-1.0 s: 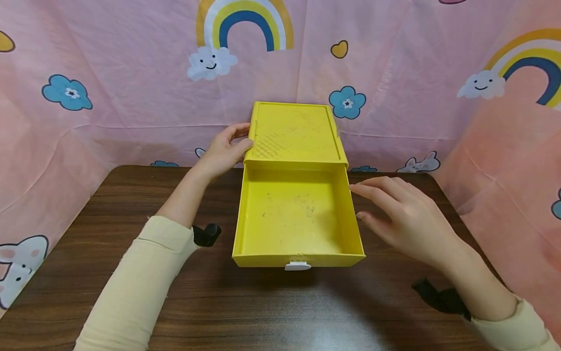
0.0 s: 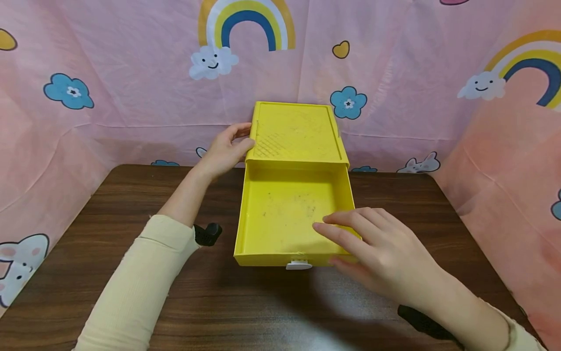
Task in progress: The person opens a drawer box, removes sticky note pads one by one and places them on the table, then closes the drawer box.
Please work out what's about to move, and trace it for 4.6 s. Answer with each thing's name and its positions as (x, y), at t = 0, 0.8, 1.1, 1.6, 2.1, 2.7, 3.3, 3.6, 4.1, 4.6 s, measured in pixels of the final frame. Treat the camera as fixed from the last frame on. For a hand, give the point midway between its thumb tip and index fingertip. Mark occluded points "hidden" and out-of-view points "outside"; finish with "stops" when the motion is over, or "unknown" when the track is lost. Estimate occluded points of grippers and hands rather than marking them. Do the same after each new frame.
right hand: (312, 241) (294, 268) (291, 274) (292, 272) (293, 267) (293, 262) (291, 260) (290, 260) (289, 257) (291, 248)

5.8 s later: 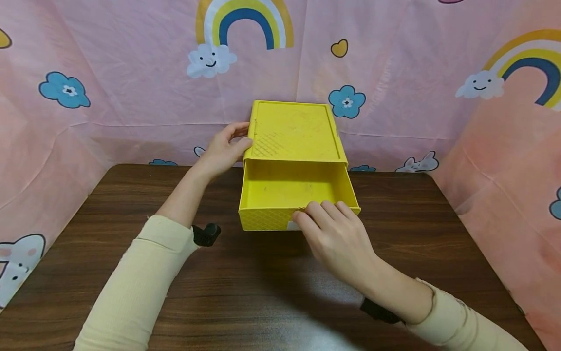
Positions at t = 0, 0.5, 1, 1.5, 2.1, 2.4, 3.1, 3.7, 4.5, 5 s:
yellow plastic drawer with white handle: (298, 197) (297, 191) (296, 185) (294, 181) (293, 176) stops
right hand: (290, 216) (292, 204) (290, 193) (287, 184) (287, 174) (287, 171) (287, 169) (287, 169) (288, 176) (291, 190)

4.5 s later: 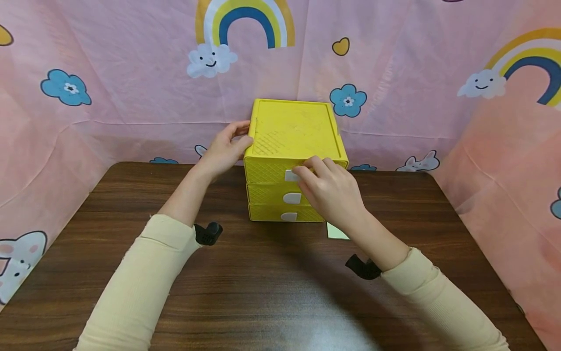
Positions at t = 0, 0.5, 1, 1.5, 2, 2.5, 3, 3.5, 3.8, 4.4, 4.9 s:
right hand: (289, 175) (291, 188) (286, 197) (285, 197) (284, 197) (285, 195) (287, 193) (287, 193) (287, 193) (287, 201) (287, 207)

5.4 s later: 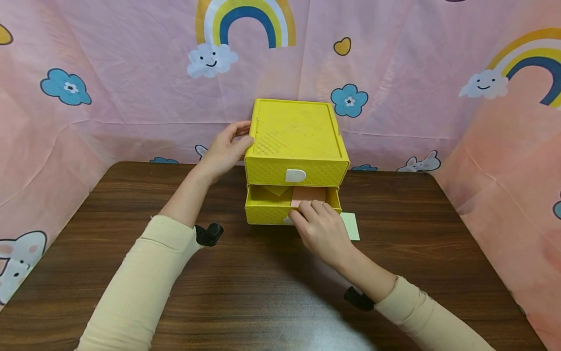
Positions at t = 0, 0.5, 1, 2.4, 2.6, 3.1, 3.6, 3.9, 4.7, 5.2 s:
yellow plastic drawer with white handle: (293, 206) (292, 209) (292, 213) (293, 226) (293, 228) (293, 232) (293, 235) stops
right hand: (285, 214) (287, 220) (286, 228) (286, 257) (286, 261) (285, 270) (285, 277) (286, 281) (284, 286) (282, 288)

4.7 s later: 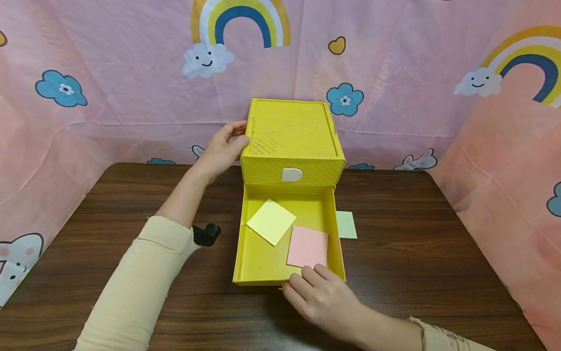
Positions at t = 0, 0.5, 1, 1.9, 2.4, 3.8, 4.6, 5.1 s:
right hand: (281, 285) (279, 287) (280, 287) (280, 289) (279, 276) (264, 227) (261, 215) (265, 224)

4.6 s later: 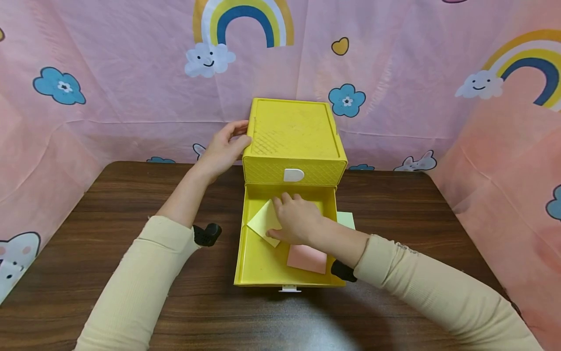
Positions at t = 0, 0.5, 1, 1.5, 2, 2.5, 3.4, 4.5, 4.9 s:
yellow sticky note pad: (271, 223) (271, 223) (271, 222) (269, 221) (270, 221) (270, 219) (283, 226) (331, 216) (346, 216)
right hand: (263, 216) (266, 224) (265, 229) (265, 225) (268, 226) (266, 220) (280, 223) (324, 216) (338, 216)

